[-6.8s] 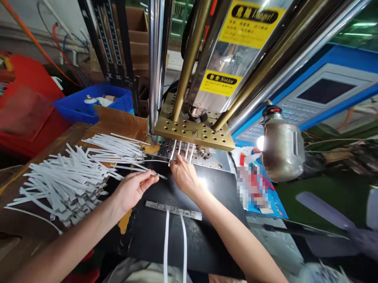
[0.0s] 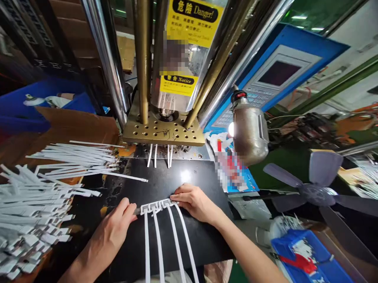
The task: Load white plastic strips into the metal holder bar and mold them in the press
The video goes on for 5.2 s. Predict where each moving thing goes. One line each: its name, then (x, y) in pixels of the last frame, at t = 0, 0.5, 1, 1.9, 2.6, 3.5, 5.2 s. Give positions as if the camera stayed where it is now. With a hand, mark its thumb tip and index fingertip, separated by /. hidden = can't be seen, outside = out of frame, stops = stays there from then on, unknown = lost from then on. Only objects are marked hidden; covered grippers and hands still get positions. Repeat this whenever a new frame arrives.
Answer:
metal holder bar: (157, 207) (161, 206) (167, 208) (156, 213) (156, 213) (153, 211) (150, 213)
white plastic runner: (157, 204) (201, 190) hidden hidden hidden hidden hidden
bunch of molded white strips: (167, 242) (160, 250) (173, 257) outside hidden hidden hidden
white plastic strip: (125, 176) (125, 176) (125, 176) (118, 176) (182, 197) (169, 255) (169, 249)
left hand: (134, 213)/(138, 209) (135, 212)/(139, 207) (142, 226)/(157, 215) (19, 198)/(14, 224) (104, 161)/(104, 167) (105, 176)/(102, 178) (116, 172)/(116, 174)
right hand: (177, 199)/(169, 200) (201, 175)/(198, 173) (227, 218)/(222, 207) (145, 179)/(144, 182) (178, 194)/(173, 196) (167, 214)/(161, 217) (127, 153)/(125, 151)

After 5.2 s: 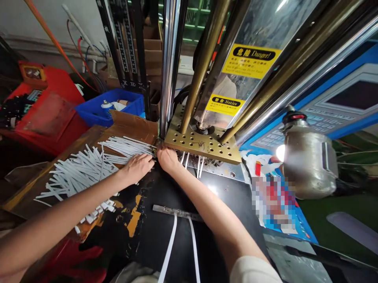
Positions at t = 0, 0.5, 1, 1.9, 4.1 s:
metal holder bar: (178, 213) (178, 213) (179, 211) (188, 213) hidden
white plastic strip: (195, 250) (195, 250) (199, 265) (194, 241) hidden
white plastic strip: (169, 248) (169, 248) (167, 253) (169, 231) hidden
white plastic strip: hidden (175, 170) (212, 274) (199, 246) hidden
white plastic strip: hidden (125, 152) (132, 236) (160, 229) hidden
left hand: (151, 168)/(151, 171) (129, 130)/(136, 128) (161, 205)/(166, 205) (167, 208)/(174, 210) unknown
right hand: (162, 154)/(160, 153) (196, 184)/(192, 187) (198, 217)/(194, 218) (214, 140)/(211, 139) (207, 142)/(204, 137)

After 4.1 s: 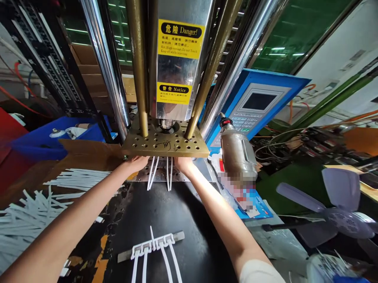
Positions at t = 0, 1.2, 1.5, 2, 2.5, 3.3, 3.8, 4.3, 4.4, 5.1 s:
metal holder bar: (151, 247) (151, 247) (151, 247) (151, 247) (151, 247) (157, 246) (160, 245) (151, 250) (151, 250) (154, 252)
white plastic runner: (153, 243) (153, 243) (153, 243) (153, 243) (151, 244) outside hidden hidden hidden hidden
bunch of molded white strips: (155, 267) (155, 267) (155, 267) (155, 267) (154, 276) outside outside outside outside hidden

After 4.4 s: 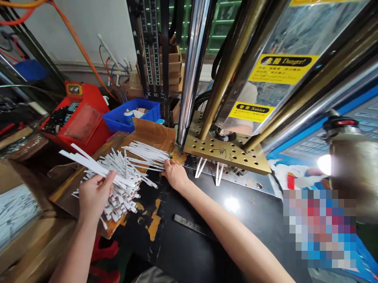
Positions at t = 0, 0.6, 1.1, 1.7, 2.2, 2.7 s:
metal holder bar: (197, 227) (200, 230) (204, 233) (205, 235) (205, 235) (201, 233)
white plastic strip: hidden (168, 217) outside (223, 273) stops
white plastic strip: hidden (177, 259) (198, 202) (203, 267) stops
left hand: (117, 172)/(115, 183) (195, 228)/(199, 228) (201, 227)/(201, 231) (180, 206)/(182, 206) (164, 164)/(165, 167) (172, 181)/(175, 176)
right hand: (164, 171)/(166, 168) (205, 230)/(197, 230) (217, 236)/(211, 237) (206, 202)/(195, 203) (184, 170)/(181, 171) (228, 243)/(224, 244)

